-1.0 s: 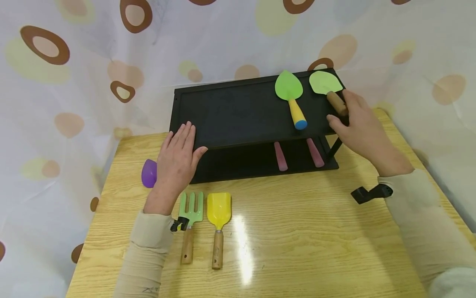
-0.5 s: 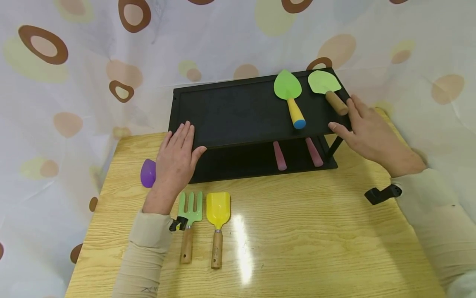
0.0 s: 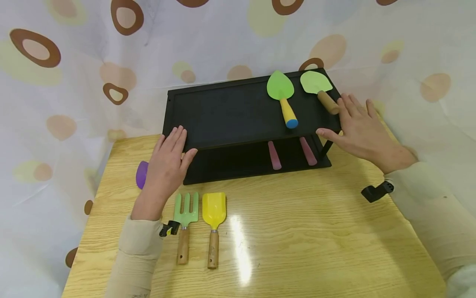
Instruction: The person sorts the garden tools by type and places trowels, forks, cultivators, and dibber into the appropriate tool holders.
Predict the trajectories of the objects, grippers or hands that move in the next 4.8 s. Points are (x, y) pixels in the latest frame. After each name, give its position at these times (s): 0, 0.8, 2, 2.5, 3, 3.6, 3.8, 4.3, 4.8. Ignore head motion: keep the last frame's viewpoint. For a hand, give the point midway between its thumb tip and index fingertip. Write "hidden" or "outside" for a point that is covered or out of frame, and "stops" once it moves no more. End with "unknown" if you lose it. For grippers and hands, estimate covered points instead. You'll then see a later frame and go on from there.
yellow shovel with wooden handle: (214, 222) (214, 222) (216, 220) (218, 219) (223, 214) (229, 201) (231, 197) (229, 172) (222, 144)
left hand: (199, 141) (206, 204) (225, 235) (222, 234) (223, 229) (220, 222) (221, 214) (218, 191) (216, 164)

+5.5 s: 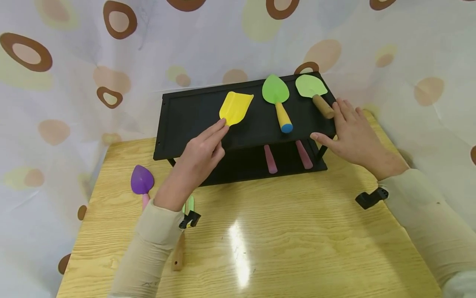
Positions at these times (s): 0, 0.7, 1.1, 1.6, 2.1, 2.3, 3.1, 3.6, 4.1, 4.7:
yellow shovel with wooden handle: (231, 120) (230, 109) stops
left hand: (230, 135) (237, 125) (242, 121) (243, 117) (219, 120) (205, 130) (185, 172) (179, 195) (185, 212) (189, 230)

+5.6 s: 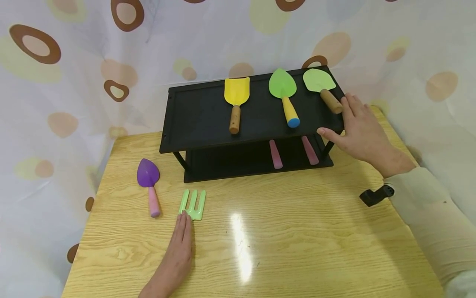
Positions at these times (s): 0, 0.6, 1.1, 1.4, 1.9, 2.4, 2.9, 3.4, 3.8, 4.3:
green garden fork with wooden handle: (190, 216) (189, 213) (198, 202) (209, 190) (225, 173) (230, 156) (229, 147) (229, 146) stops
left hand: (196, 224) (195, 221) (202, 212) (213, 201) (228, 185) (234, 167) (233, 151) stops

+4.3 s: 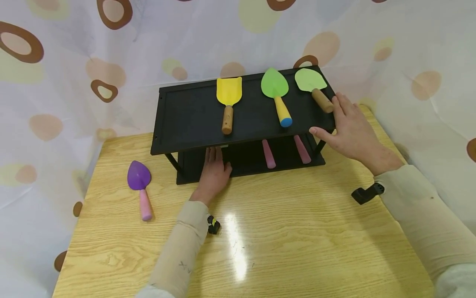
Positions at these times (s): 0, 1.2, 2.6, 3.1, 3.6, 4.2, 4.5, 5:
purple trowel with pink handle: (140, 183) (140, 183) (139, 180) (140, 181) (140, 181) (135, 171) (133, 162) (134, 140)
left hand: (229, 152) (206, 181) (157, 191) (155, 194) (154, 194) (150, 185) (148, 178) (149, 158)

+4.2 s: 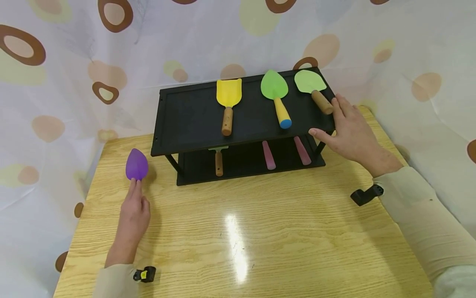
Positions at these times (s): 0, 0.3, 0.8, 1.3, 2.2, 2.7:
purple trowel with pink handle: (136, 172) (134, 163) (134, 142) (141, 121) (172, 101) (182, 105)
left hand: (151, 186) (149, 179) (149, 159) (156, 141) (185, 123) (192, 124)

